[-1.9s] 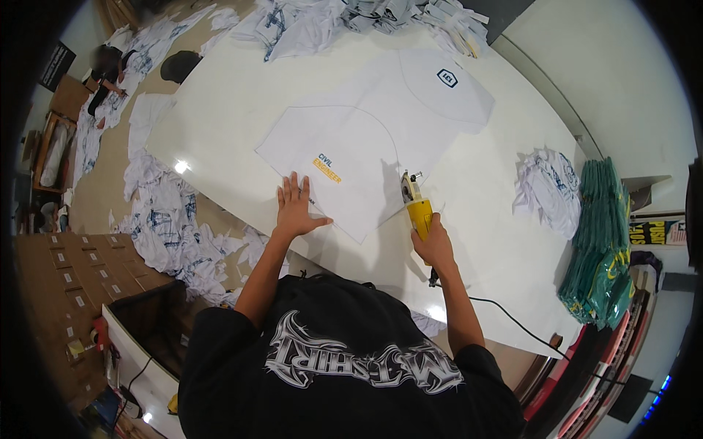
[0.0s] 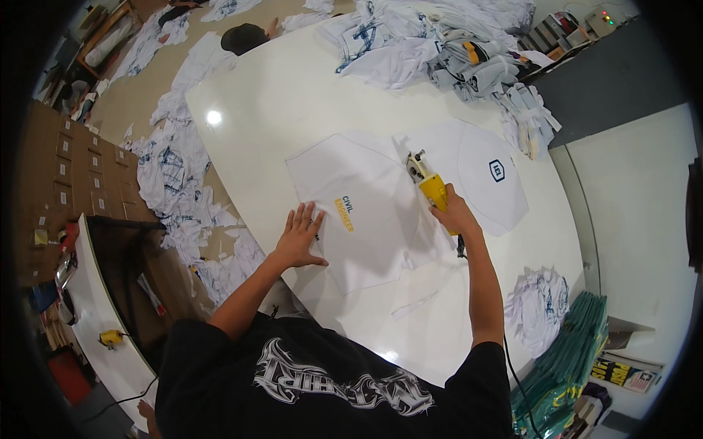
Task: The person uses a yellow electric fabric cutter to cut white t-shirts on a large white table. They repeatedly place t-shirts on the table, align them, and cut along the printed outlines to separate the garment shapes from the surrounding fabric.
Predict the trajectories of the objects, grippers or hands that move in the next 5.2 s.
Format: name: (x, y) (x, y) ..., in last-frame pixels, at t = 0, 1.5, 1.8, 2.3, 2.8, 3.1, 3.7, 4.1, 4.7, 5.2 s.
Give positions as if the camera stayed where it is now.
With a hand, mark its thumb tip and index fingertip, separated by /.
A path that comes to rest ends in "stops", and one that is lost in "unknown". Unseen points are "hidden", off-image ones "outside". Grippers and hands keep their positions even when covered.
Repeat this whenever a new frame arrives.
yellow electric fabric cutter: (433, 189) (391, 146) (384, 141) (369, 130) (390, 197) (337, 246) (329, 213) (330, 185) (332, 158) (342, 152)
white fabric piece printed CIVIL ENGINEER: (351, 211) (352, 205) (353, 205) (355, 206) (274, 150) (267, 151) (266, 150) (265, 150) (260, 148) (265, 155)
right hand: (433, 211)/(446, 193) (402, 164)/(403, 141) (395, 160)/(396, 136) (375, 147)/(386, 130) (381, 216)/(402, 209) (327, 264)/(351, 252) (317, 229)/(340, 223) (319, 201)/(340, 197) (319, 173)/(343, 171) (328, 166)/(353, 165)

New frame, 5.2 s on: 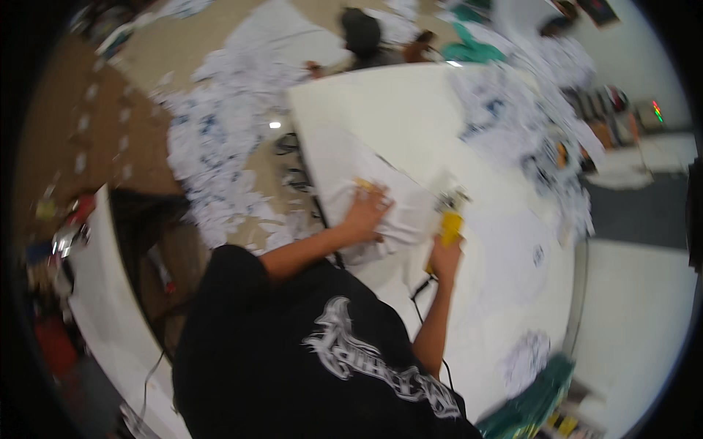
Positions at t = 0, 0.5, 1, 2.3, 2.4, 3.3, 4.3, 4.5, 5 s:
yellow electric fabric cutter: (450, 225) (467, 328) (457, 367) (424, 358) (429, 352) (443, 335) (462, 307) (468, 299) (449, 357)
white fabric piece with 131 logo: (527, 263) (527, 265) (527, 267) (425, 258) (423, 258) (425, 260) (426, 256) (424, 257) (419, 253)
left hand: (381, 241)/(391, 201) (217, 146)/(201, 123) (478, 256)/(485, 230) (408, 238)/(422, 194) (409, 237)/(423, 193) (388, 249)/(408, 201) (391, 254)/(409, 205) (392, 255)/(409, 205) (451, 223)/(449, 186)
right hand: (438, 235)/(454, 237) (457, 334)/(460, 336) (450, 369)/(447, 370) (414, 365)/(430, 363) (419, 360)/(435, 358) (434, 345)/(450, 340) (452, 316)/(465, 315) (457, 308)/(469, 309) (440, 362)/(446, 363)

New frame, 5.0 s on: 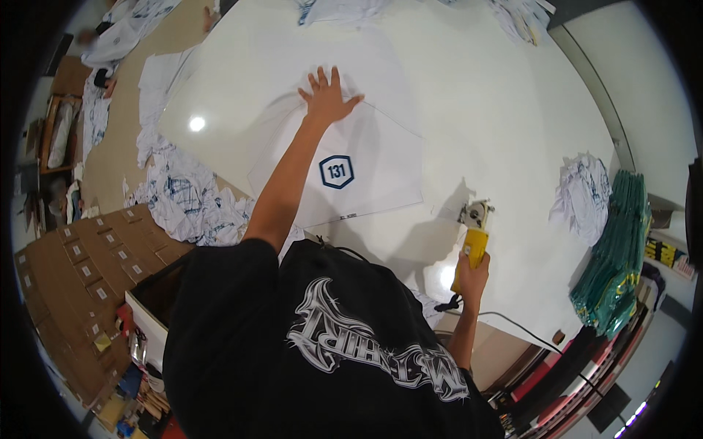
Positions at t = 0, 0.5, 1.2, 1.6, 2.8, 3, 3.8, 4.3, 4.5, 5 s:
yellow electric fabric cutter: (473, 244) (480, 276) (395, 273) (407, 243) (429, 216) (442, 206) (474, 172) (483, 147) (483, 136) (483, 114)
white fabric piece with 131 logo: (341, 154) (427, 107) (418, 121) (414, 121) (416, 119) (416, 119) (411, 119) stops
left hand: (362, 100)/(332, 70) (494, 148)/(501, 123) (375, 181)/(386, 130) (359, 184)/(379, 132) unknown
right hand: (464, 254)/(477, 252) (471, 284)/(477, 283) (382, 282)/(403, 283) (389, 254)/(409, 259) (410, 222)/(427, 233) (422, 212)/(441, 222) (461, 185)/(479, 187) (474, 165)/(492, 160) (477, 157)/(494, 149) (484, 137)/(496, 122)

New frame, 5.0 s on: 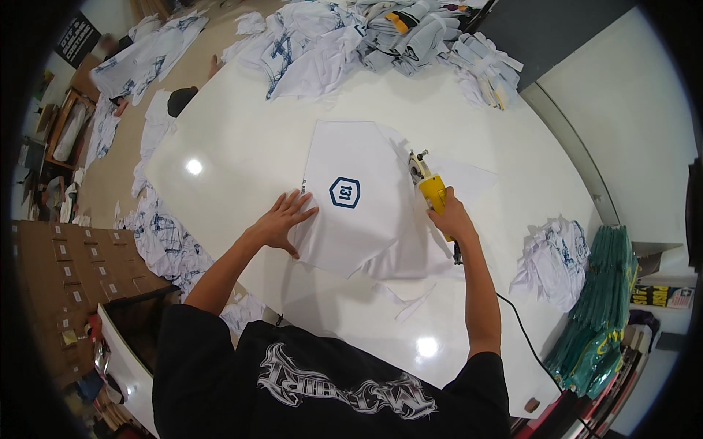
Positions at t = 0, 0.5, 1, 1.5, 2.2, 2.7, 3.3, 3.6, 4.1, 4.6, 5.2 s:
yellow electric fabric cutter: (432, 190) (424, 169) (411, 148) (396, 130) (374, 264) (351, 241) (351, 215) (354, 191) (355, 175) (381, 190) (403, 258)
white fabric piece with 131 logo: (354, 195) (352, 194) (353, 194) (355, 193) (279, 176) (273, 175) (272, 175) (271, 175) (270, 177) (264, 174) hidden
left hand: (293, 259)/(316, 210) (295, 261)/(317, 210) (295, 261)/(318, 210) (294, 257)/(315, 207) (252, 221)/(248, 167) (244, 218)/(248, 163) (248, 218)/(250, 164) (248, 219)/(250, 164) (249, 221)/(253, 165) (237, 187)/(238, 178) (192, 174)/(177, 165)
right hand: (430, 214)/(445, 198) (426, 192)/(439, 172) (415, 170)/(426, 148) (398, 149)/(412, 130) (368, 284)/(389, 271) (341, 258)/(363, 252) (339, 232)/(362, 228) (343, 208)/(366, 203) (341, 191)/(367, 189) (369, 190)/(380, 194) (390, 262)/(399, 267)

